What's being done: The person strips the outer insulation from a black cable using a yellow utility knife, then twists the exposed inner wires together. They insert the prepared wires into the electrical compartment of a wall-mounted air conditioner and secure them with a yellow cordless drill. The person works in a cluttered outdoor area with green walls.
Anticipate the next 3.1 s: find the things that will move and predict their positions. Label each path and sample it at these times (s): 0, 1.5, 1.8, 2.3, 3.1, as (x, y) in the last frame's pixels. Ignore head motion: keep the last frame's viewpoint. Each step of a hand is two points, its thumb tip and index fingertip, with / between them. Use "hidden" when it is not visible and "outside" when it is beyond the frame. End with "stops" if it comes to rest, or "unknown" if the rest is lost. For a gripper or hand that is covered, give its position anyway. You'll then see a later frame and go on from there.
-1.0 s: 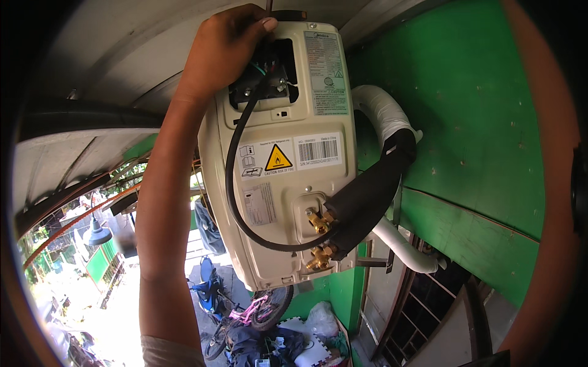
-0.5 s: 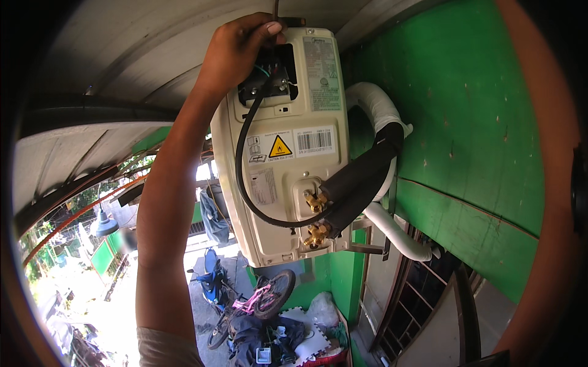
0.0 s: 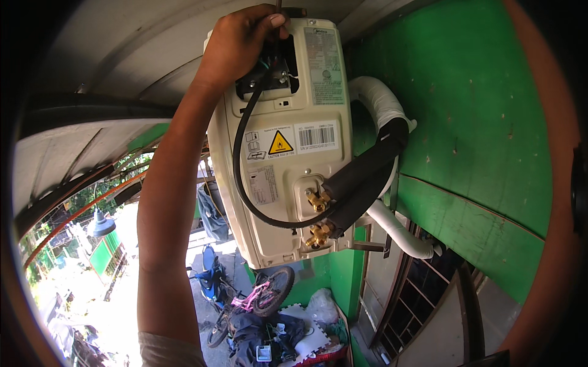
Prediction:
yellow cordless drill: (279, 5) hidden (498, 42) (491, 35) (457, 25)
left hand: (284, 18)/(282, 23) (277, 53)/(275, 50) (289, 67)/(294, 70) (275, 71)/(290, 72) (276, 65)/(279, 63)

